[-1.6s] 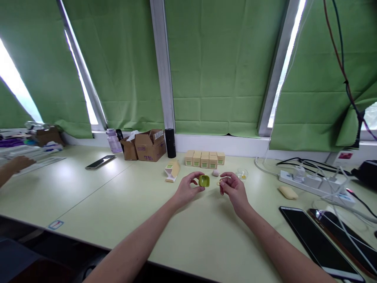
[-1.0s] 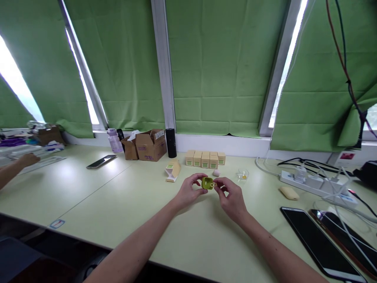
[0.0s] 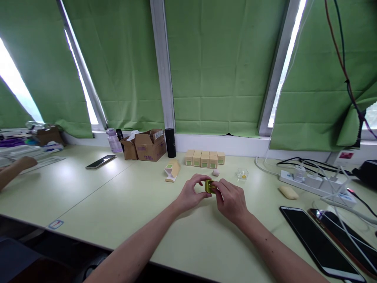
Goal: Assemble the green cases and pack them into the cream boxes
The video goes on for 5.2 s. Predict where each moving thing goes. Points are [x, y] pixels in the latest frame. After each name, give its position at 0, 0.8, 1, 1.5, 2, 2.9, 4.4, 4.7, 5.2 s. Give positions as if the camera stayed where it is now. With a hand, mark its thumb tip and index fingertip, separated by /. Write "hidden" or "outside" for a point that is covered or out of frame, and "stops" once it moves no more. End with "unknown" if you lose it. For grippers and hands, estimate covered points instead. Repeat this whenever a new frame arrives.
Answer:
green plastic case shell: [209, 186] [209, 188] [209, 188] [207, 183] [213, 183] [211, 185] [215, 181] [212, 183] [211, 183]
left hand: [211, 195]/[211, 181] [213, 198]/[213, 183] [212, 198]/[213, 182] [209, 192]/[208, 178] [206, 185]/[207, 180] [207, 183]/[205, 186] [201, 182]/[202, 173] [209, 190]/[211, 175] [207, 187]/[211, 175]
right hand: [217, 187]/[212, 187] [216, 188]/[211, 191] [215, 189]/[211, 191] [217, 191]/[212, 179] [217, 189]/[213, 176] [215, 190]/[212, 179] [218, 189]/[213, 175] [217, 189]/[211, 180] [216, 189]/[207, 181]

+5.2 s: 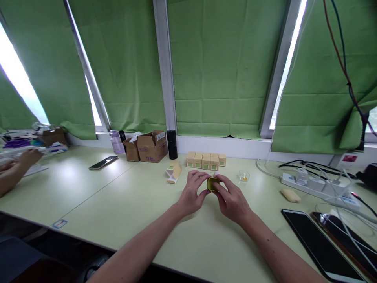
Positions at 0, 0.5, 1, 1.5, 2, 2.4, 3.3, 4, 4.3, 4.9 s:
green plastic case shell: [212, 185] [212, 184] [211, 183] [214, 180] [212, 187] [209, 182] [201, 177] stops
small cream cord loop: hidden hidden hidden hidden hidden [208, 181] [196, 177] stops
left hand: [208, 189]/[213, 177] [209, 189]/[212, 177] [210, 190]/[212, 176] [205, 189]/[210, 176] [206, 191]/[215, 180] [211, 189]/[209, 177] [203, 181]/[200, 172] stops
right hand: [217, 190]/[208, 182] [218, 190]/[210, 184] [217, 189]/[209, 183] [218, 181]/[218, 177] [217, 180]/[217, 179] [219, 181]/[218, 186] [219, 179]/[217, 168] [222, 173]/[218, 178] [222, 177]/[218, 180] [216, 182]/[217, 177]

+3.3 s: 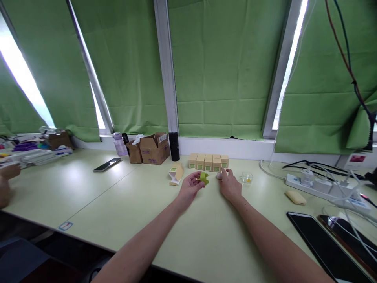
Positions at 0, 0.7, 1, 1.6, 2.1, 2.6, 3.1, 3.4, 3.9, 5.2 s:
green plastic case shell: [204, 178] [204, 177] [204, 177] [203, 177] [203, 178] [208, 184] [209, 186] [210, 186] [211, 187] [211, 180]
pale pink rounded insert: [219, 176] [222, 177] [222, 180] [221, 182] [220, 180] [217, 184] [217, 186] [217, 186] [218, 187] [215, 184]
left hand: [205, 183]/[202, 173] [207, 184]/[202, 173] [207, 185]/[202, 172] [206, 183]/[202, 171] [208, 185]/[202, 173] [212, 193]/[208, 179] [212, 194]/[211, 180] [213, 195]/[211, 181] [214, 196]/[212, 182] [212, 185]/[214, 174]
right hand: [222, 180]/[220, 169] [225, 175]/[221, 179] [225, 179]/[221, 182] [219, 184]/[220, 179] [220, 184]/[219, 178] [215, 185]/[215, 182] [214, 185]/[213, 186] [215, 185]/[213, 187] [215, 185]/[213, 188] [213, 186]/[214, 185]

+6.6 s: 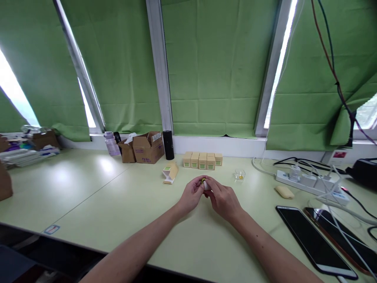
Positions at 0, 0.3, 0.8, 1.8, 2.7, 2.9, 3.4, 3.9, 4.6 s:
pale pink rounded insert: [206, 186] [205, 185] [204, 185] [206, 183] [213, 183] [212, 183] [208, 182] [205, 182] [204, 181]
left hand: [208, 184]/[210, 178] [208, 184]/[209, 178] [211, 186]/[210, 178] [205, 182]/[205, 172] [203, 190]/[207, 177] [204, 189]/[208, 178] [204, 187]/[205, 176] [203, 178]/[204, 179] [201, 178]/[202, 178]
right hand: [211, 190]/[204, 180] [212, 189]/[204, 180] [210, 190]/[204, 179] [209, 189]/[207, 179] [213, 178]/[214, 177] [213, 177]/[213, 179] [217, 176]/[212, 183] [219, 175]/[215, 184] [242, 183]/[240, 178]

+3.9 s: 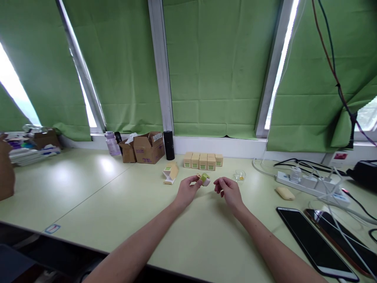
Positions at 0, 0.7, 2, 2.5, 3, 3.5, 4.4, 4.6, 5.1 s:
green plastic case shell: [204, 178] [202, 177] [197, 174] [197, 174] [201, 177] [204, 179] stops
pale pink rounded insert: [206, 182] [204, 181] [200, 178] [200, 178] [204, 182] [207, 184] hidden hidden hidden
clear cover with yellow spot: [239, 176] [241, 177] [211, 182] [208, 185] stops
left hand: [203, 179]/[205, 179] [202, 178]/[202, 179] [197, 174]/[198, 174] [197, 175]/[197, 174] [200, 178]/[200, 177] [202, 181]/[201, 178] stops
right hand: [220, 176]/[215, 185] [243, 183]/[240, 179] [211, 185]/[216, 173] [209, 191]/[211, 175] [210, 187]/[213, 177] stops

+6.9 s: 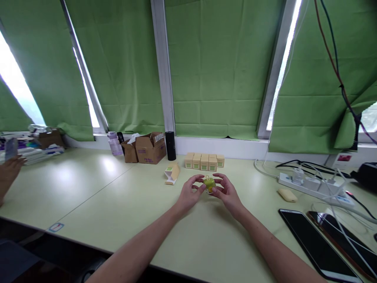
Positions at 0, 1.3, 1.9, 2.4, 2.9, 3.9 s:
green plastic case shell: [209, 182] [212, 180] [210, 181] [208, 184] [206, 188] [206, 190]
clear cover with yellow spot: [210, 186] [212, 184] [211, 186] [210, 186] [206, 192] [206, 195]
left hand: [206, 185]/[205, 177] [206, 189]/[206, 175] [207, 186]/[203, 174] [209, 191]/[207, 179] [208, 195]/[208, 185] [179, 179]/[177, 176]
right hand: [212, 187]/[214, 176] [218, 181]/[215, 176] [214, 184]/[217, 173] [209, 191]/[216, 173] [216, 190]/[219, 177] [218, 186]/[219, 179]

